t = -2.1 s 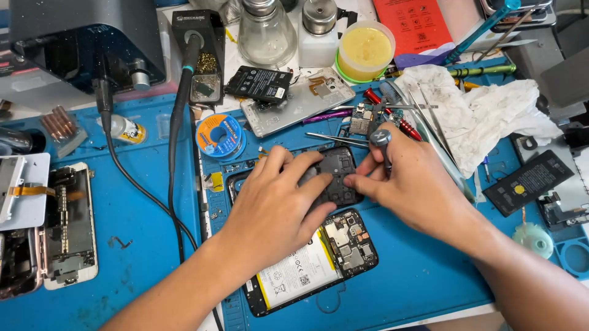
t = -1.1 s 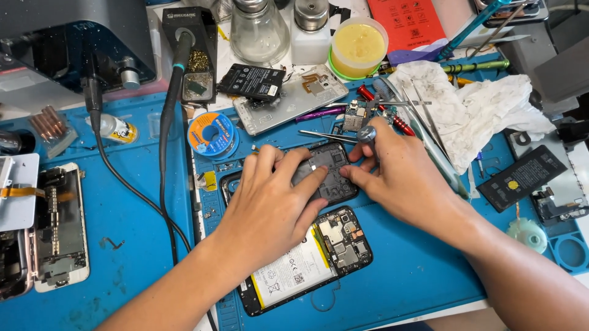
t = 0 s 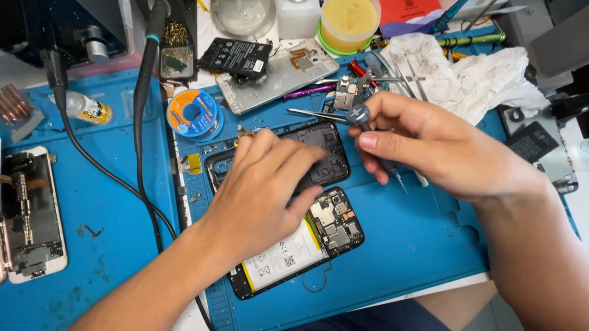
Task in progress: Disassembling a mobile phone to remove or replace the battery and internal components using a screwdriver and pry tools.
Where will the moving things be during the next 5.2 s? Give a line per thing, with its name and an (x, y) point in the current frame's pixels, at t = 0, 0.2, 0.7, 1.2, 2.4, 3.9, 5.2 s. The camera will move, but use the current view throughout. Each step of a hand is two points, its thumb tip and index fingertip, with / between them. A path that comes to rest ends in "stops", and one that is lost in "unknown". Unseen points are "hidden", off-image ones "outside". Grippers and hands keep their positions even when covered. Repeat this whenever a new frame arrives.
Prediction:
gray precision screwdriver: (379, 152) (373, 164) (361, 171) (361, 169) (360, 168) (357, 149) (362, 157)
left hand: (323, 192)/(323, 157) (320, 207)/(311, 201) (326, 242)/(315, 240) (322, 245)/(322, 244) (318, 245)/(313, 238) (329, 196)/(330, 188) (316, 161)/(318, 143)
right hand: (362, 137)/(363, 143) (360, 155)/(353, 148) (346, 169)/(344, 154) (346, 170)/(343, 154) (348, 165)/(344, 148) (357, 137)/(361, 125) (360, 149)/(379, 176)

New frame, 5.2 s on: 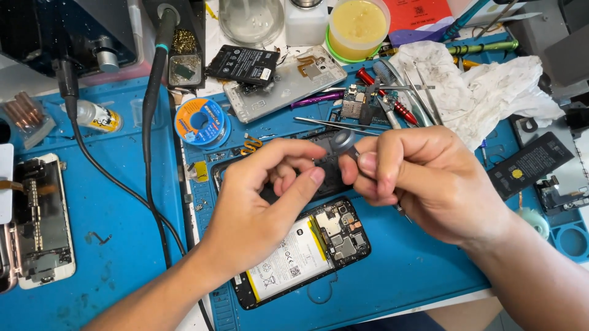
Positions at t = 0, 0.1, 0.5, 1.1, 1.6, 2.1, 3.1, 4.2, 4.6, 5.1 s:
gray precision screwdriver: (368, 173) (366, 174) (353, 188) (307, 151) (290, 142) (293, 128) (315, 142) (354, 210) (358, 180) (370, 188)
left hand: (321, 174)/(324, 156) (320, 177)/(324, 141) (321, 178)/(330, 148) (252, 131)/(260, 114) (229, 122)/(237, 102) (231, 119)/(239, 101) (247, 122)/(262, 108) (321, 185)/(337, 155) (312, 181)/(317, 169) (318, 269)/(332, 255)
right hand: (366, 164)/(386, 193) (362, 168)/(379, 200) (346, 182)/(364, 213) (351, 164)/(332, 154) (350, 175)/(337, 159) (360, 137)/(351, 117) (395, 95)/(374, 99) (339, 199)/(341, 191) (360, 172)/(349, 147) (342, 181)/(331, 134)

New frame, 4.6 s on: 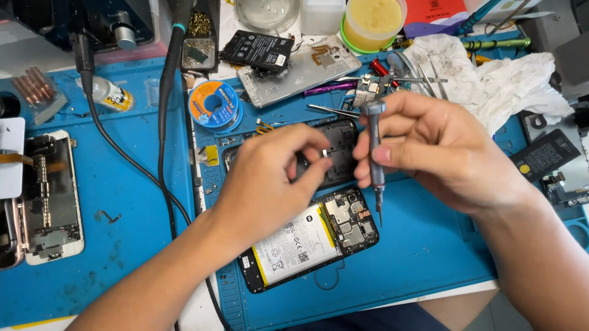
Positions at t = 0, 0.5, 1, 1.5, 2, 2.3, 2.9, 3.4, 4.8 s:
gray precision screwdriver: (376, 164) (385, 171) (380, 166) (379, 164) (382, 156) (378, 157) (377, 157) (374, 158) (400, 187)
opened black smartphone: (308, 241) (308, 241) (308, 241) (308, 241) (308, 241) (308, 241) (308, 241) (308, 241) (320, 241)
left hand: (327, 165)/(333, 154) (327, 255)/(342, 242) (317, 252)/(336, 243) (306, 245)/(327, 247) (342, 224)/(327, 224) (337, 220)/(329, 221) (330, 222)/(330, 224) (337, 222)/(332, 220) (331, 213)/(312, 211)
right hand: (379, 155)/(368, 131) (359, 165)/(349, 118) (355, 160)/(347, 117) (357, 156)/(348, 115) (360, 153)/(351, 113) (358, 155)/(347, 116) (357, 153)/(347, 114) (354, 156)/(344, 116) (373, 169)/(376, 149)

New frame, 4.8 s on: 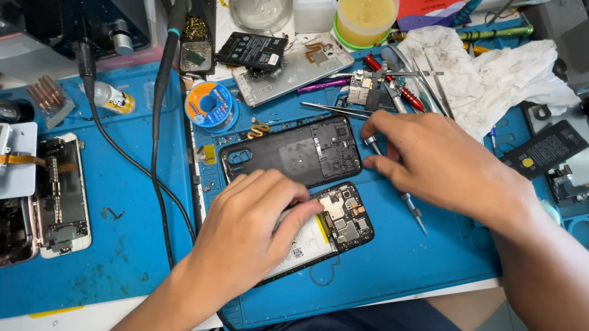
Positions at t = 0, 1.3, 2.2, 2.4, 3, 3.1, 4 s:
opened black smartphone: (308, 234) (301, 200) (284, 195) (282, 193) (282, 191) (282, 191) (270, 186)
white battery with yellow edges: (302, 246) (294, 223) (286, 215) (284, 213) (284, 211) (284, 211) (280, 204)
red precision screwdriver: (396, 85) (396, 85) (396, 85) (396, 85) (420, 87) (431, 84) (363, 82)
silver craft knife: (399, 101) (414, 132) (421, 134) stops
thin flat metal pry tool: (415, 74) hidden (395, 72) (415, 72) (401, 61) stops
left hand: (320, 207)/(302, 205) (325, 241)/(315, 188) (321, 221)/(312, 188) (317, 218)/(305, 182) (318, 213)/(306, 180) (317, 212)/(305, 180) (308, 201)/(305, 173)
right hand: (367, 165)/(371, 144) (397, 91)/(399, 86) (424, 90)/(421, 92) (453, 71)/(446, 78) (413, 103)/(414, 78) (421, 94)/(418, 73) (380, 119)/(370, 94)

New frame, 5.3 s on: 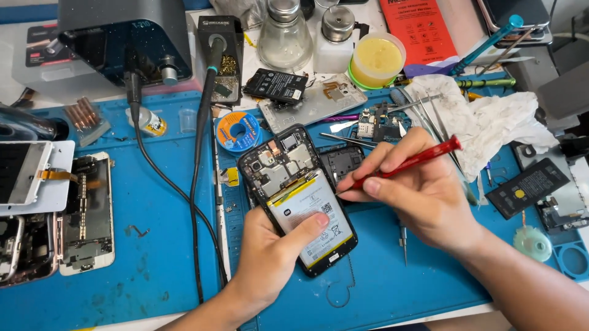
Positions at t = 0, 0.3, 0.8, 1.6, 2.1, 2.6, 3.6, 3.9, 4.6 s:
opened black smartphone: (297, 200) (292, 202) (307, 207) (329, 218) (332, 218) (326, 217) (321, 212) (327, 207) (332, 201)
white battery with yellow edges: (309, 218) (302, 224) (303, 239) (291, 250) (301, 261) (304, 261) (300, 261) (306, 260) (303, 239)
red precision screwdriver: (405, 165) (397, 172) (397, 186) (404, 174) (383, 217) (365, 210) (364, 222) (331, 259) (359, 247)
left hand: (328, 219)/(326, 197) (325, 229)/(321, 204) (334, 232)/(297, 173) (291, 224)/(312, 177) (307, 241)/(312, 171) (313, 246)/(320, 173) (305, 244)/(310, 171) (311, 247)/(302, 171) (299, 234)/(286, 176)
right hand: (371, 187)/(388, 169) (376, 193)/(392, 172) (377, 213)/(392, 192) (373, 193)/(391, 178) (342, 243)/(352, 224) (343, 233)/(354, 220) (368, 228)/(351, 226) (331, 257)/(319, 230) (354, 237)/(359, 238)

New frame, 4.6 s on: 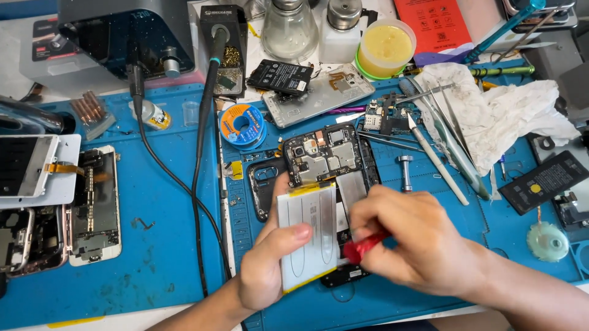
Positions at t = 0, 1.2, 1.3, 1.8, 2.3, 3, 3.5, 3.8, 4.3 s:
opened black smartphone: (337, 198) (338, 207) (339, 207) (337, 208) (338, 209) (327, 189) (329, 209) (276, 187) (236, 223)
white battery with yellow edges: (307, 235) (307, 234) (308, 234) (305, 235) (304, 234) (317, 247) (404, 169) (409, 111) (375, 151)
red precision screwdriver: (363, 246) (528, 74) (529, 77) (433, 108) (432, 118) (413, 112) stops
left hand: (303, 231)/(290, 172) (304, 234)/(293, 176) (305, 234)/(292, 176) (298, 232)/(299, 176) (295, 228)/(308, 185) (294, 261)/(316, 178) (294, 234)/(306, 158) (280, 179)/(261, 151) (206, 242)/(273, 155)
right hand: (359, 234)/(364, 235) (475, 79)/(514, 24) (487, 71)/(512, 24) (430, 123)/(435, 96) (435, 109)/(442, 100) (331, 308)/(316, 226) (433, 176)/(420, 155) (413, 157)/(410, 97) (396, 151)/(380, 126)

